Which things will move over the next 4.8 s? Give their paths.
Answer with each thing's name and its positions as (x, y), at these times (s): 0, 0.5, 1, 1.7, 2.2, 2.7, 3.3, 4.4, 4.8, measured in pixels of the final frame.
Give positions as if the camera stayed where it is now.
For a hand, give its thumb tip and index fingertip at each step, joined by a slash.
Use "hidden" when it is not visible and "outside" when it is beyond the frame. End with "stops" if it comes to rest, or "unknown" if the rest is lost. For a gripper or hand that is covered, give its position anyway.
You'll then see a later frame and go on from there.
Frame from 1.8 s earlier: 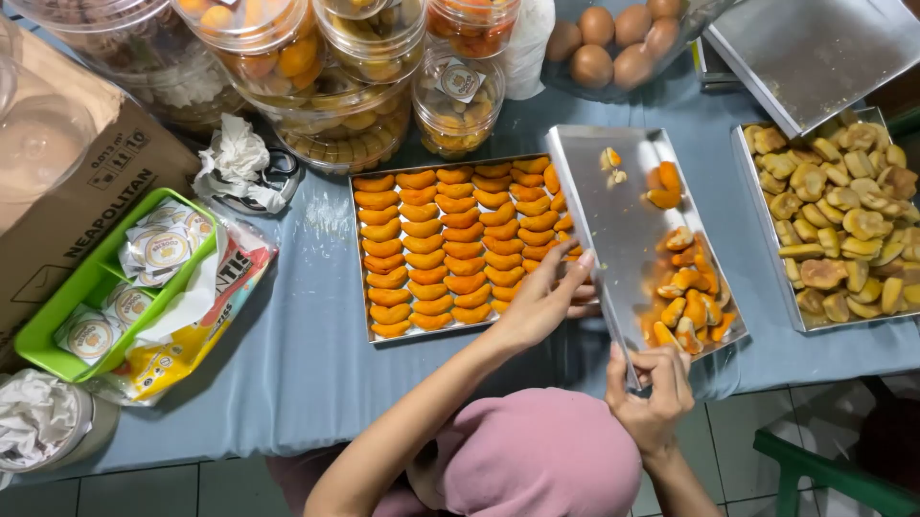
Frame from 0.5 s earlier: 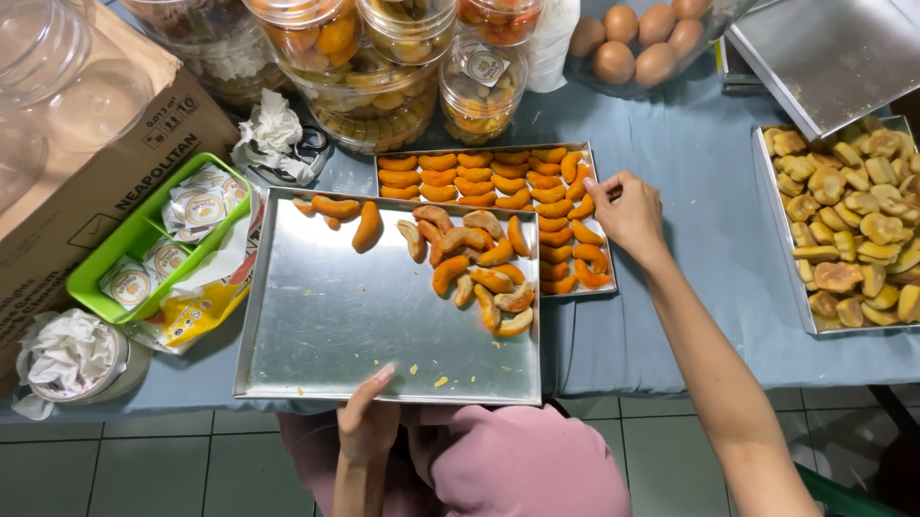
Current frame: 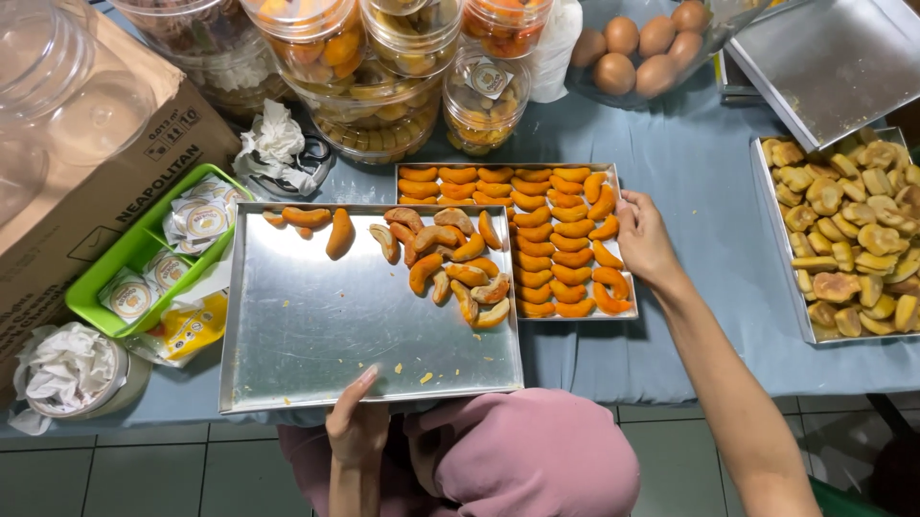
metal tray with loose crescent cookies: (372, 304) (368, 304) (387, 300) (477, 261) (498, 263) stops
metal tray filled with rows of orange cookies: (516, 241) (606, 270) (702, 227) (703, 215) (694, 211) stops
orange crescent cookie: (341, 233) (341, 233) (341, 233) (341, 233) (341, 233) (443, 212) (388, 232) (367, 202) (373, 201)
orange crescent cookie: (306, 217) (306, 217) (306, 217) (306, 217) (306, 217) (414, 190) hidden (443, 194) (443, 194)
left hand: (368, 396)/(373, 381) (355, 390)/(364, 375) (378, 385)/(385, 369) (486, 316)/(493, 319) (491, 330)/(521, 352) (374, 143)/(386, 155) (331, 147)/(390, 162) (375, 175)/(391, 188) (374, 175)/(392, 189)
right hand: (622, 201)/(615, 195) (727, 286)/(713, 274) (767, 324)/(772, 319) (745, 310)/(761, 317) (693, 290)/(778, 296) (447, 202)/(438, 198) (414, 239)/(407, 244) (384, 222)/(384, 195) (400, 223)/(392, 200)

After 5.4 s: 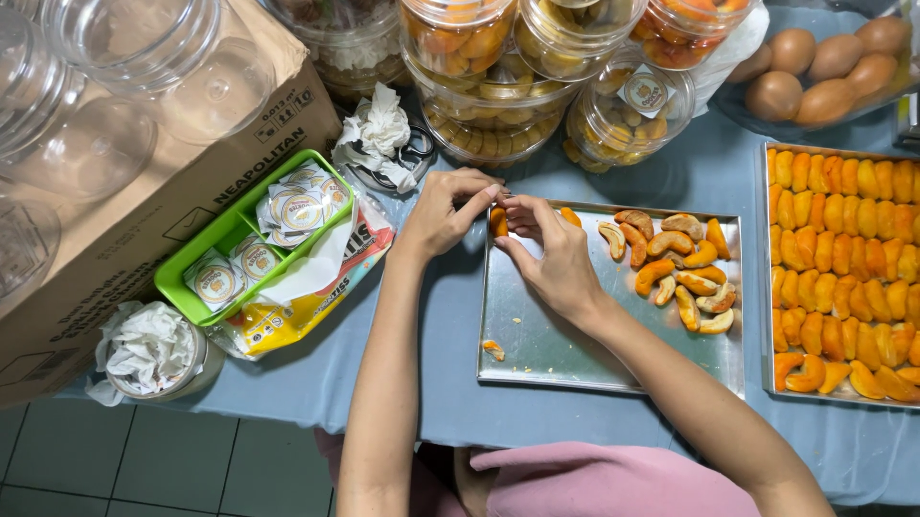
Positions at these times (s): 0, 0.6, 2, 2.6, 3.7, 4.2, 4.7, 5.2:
orange crescent cookie: (569, 217) (590, 221) (520, 223) stops
left hand: (498, 186)/(504, 207) (510, 226)/(511, 207) (508, 231)/(509, 206) (507, 228)/(510, 207) (518, 243)/(519, 218) (519, 242)/(518, 219) (519, 244)/(519, 219) (525, 238)/(527, 213)
right hand: (499, 237)/(506, 201) (567, 222)/(576, 206) (536, 215)/(533, 228) (521, 227)/(518, 210) (546, 247)/(551, 237) (557, 235)/(546, 220) (537, 248)/(535, 217) (539, 242)/(537, 212)

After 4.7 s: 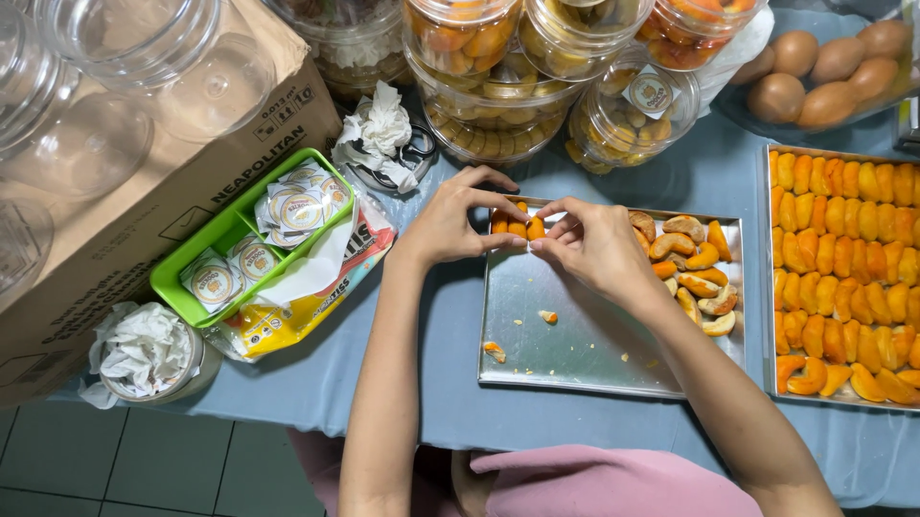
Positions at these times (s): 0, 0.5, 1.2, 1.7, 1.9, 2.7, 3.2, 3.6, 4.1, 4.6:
orange crescent cookie: hidden hidden (602, 226) (566, 236) (553, 238) (553, 227) (554, 228) (551, 223) stops
orange crescent cookie: hidden hidden hidden hidden hidden hidden hidden (617, 226) (574, 239) (576, 229)
left hand: (522, 245)/(523, 219) (529, 239)/(531, 214) (541, 236)/(541, 225) (538, 239)/(538, 226) (538, 240)/(538, 227) (535, 247)/(534, 218) (555, 247)/(549, 213) (555, 251)/(556, 231) stops
right hand: (541, 249)/(539, 218) (543, 244)/(541, 213) (597, 235)/(601, 224) (584, 237)/(578, 227) (570, 220)/(561, 226) (553, 235)/(563, 210) (591, 225)/(585, 220) (627, 234)/(635, 221) (608, 246)/(603, 236) (572, 252)/(575, 225)

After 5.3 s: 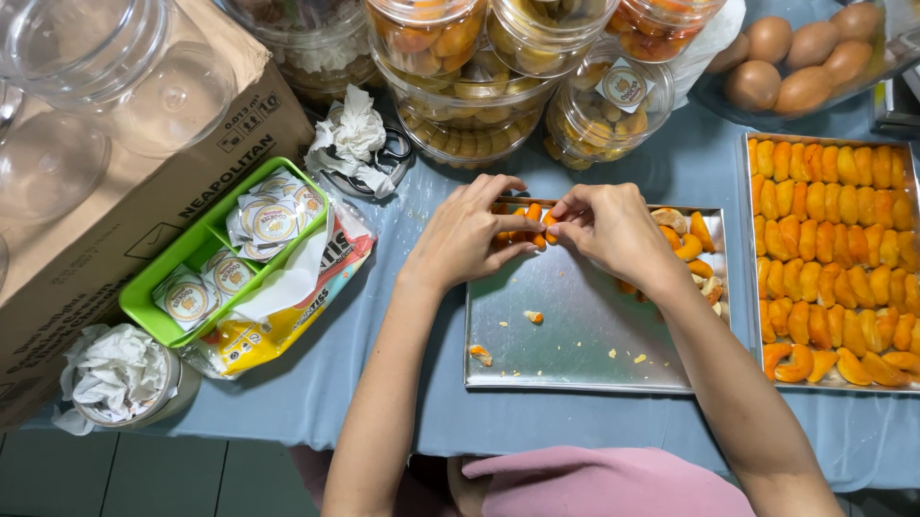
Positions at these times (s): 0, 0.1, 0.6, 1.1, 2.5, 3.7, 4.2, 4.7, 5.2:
orange crescent cookie: hidden hidden hidden hidden (570, 235) (571, 211) (570, 210) hidden hidden
orange crescent cookie: hidden hidden hidden hidden hidden (593, 231) (584, 223) (585, 212) (585, 212)
left hand: (535, 249)/(541, 230) (533, 249)/(539, 229) (530, 247)/(528, 229) (547, 250)/(546, 228) (550, 250)/(554, 235) (570, 264)/(574, 244) (568, 265)/(567, 242) (575, 283)/(595, 241) (569, 280)/(591, 245)
right hand: (560, 234)/(559, 220) (559, 236)/(556, 222) (557, 234)/(553, 227) (607, 229)/(610, 219) (571, 229)/(575, 221) (606, 233)/(599, 217) (586, 241)/(581, 225) (659, 220)/(668, 211) (631, 270)/(639, 248)

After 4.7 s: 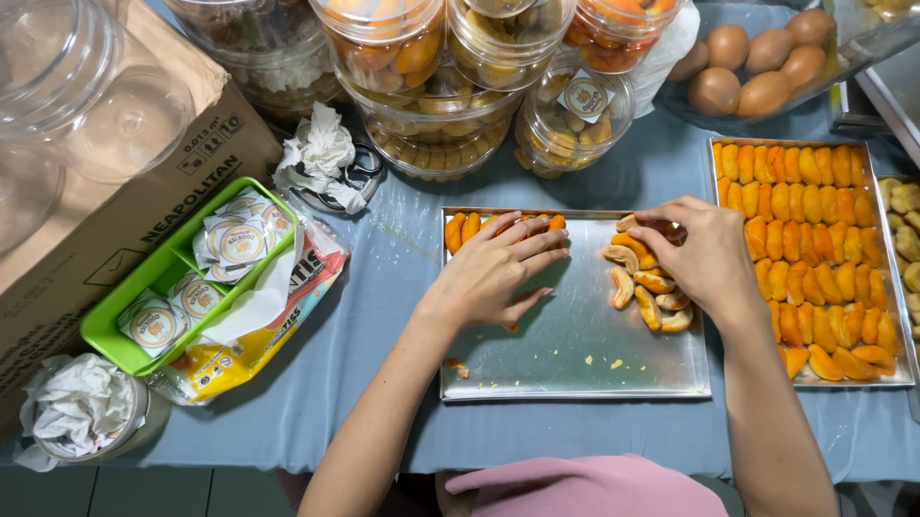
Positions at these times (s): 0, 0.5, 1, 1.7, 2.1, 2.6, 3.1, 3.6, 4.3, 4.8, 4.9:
orange crescent cookie: (621, 256) (614, 267) (596, 241) (583, 236) (573, 239) (573, 225) stops
orange crescent cookie: hidden hidden hidden hidden hidden hidden (618, 277) (610, 253) (607, 233) (590, 238) (589, 238)
right hand: (629, 228)/(638, 219) (604, 279)/(612, 256) (597, 249)/(599, 233) (590, 244)/(587, 229) (587, 247)/(575, 236) (625, 256)/(622, 242) (619, 278)/(619, 281) (606, 265)/(606, 239) (624, 244)/(626, 233) (599, 243)/(599, 217) (601, 241)/(601, 216)

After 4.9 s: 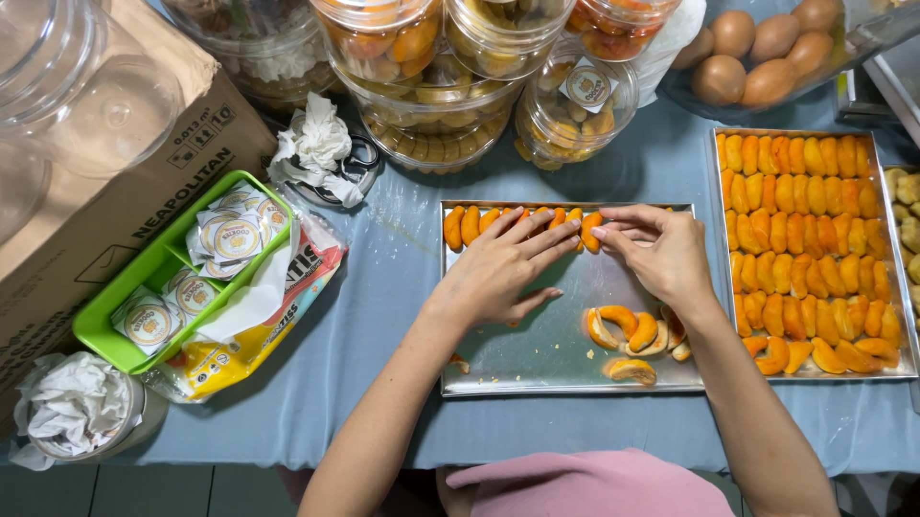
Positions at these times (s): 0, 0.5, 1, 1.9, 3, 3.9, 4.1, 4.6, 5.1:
orange crescent cookie: (620, 316) (620, 316) (621, 302) (621, 230) (613, 222) stops
orange crescent cookie: (660, 286) (660, 286) (660, 286) (660, 286) (646, 262) (630, 230) stops
orange crescent cookie: (644, 332) (644, 332) (644, 332) (644, 332) (644, 332) (644, 332) (639, 312) (661, 233) (647, 225)
left hand: (555, 293)/(576, 241) (598, 296)/(610, 236) (591, 291)/(608, 236) (581, 289)/(605, 237) (601, 306)/(620, 239) stops
right hand: (603, 235)/(603, 209) (612, 233)/(601, 208) (616, 308)/(621, 299) (625, 248)/(633, 236) (662, 259)/(640, 249) (642, 241)/(649, 233) (642, 332)/(638, 313) (653, 250)/(672, 259) (648, 246)/(658, 231)

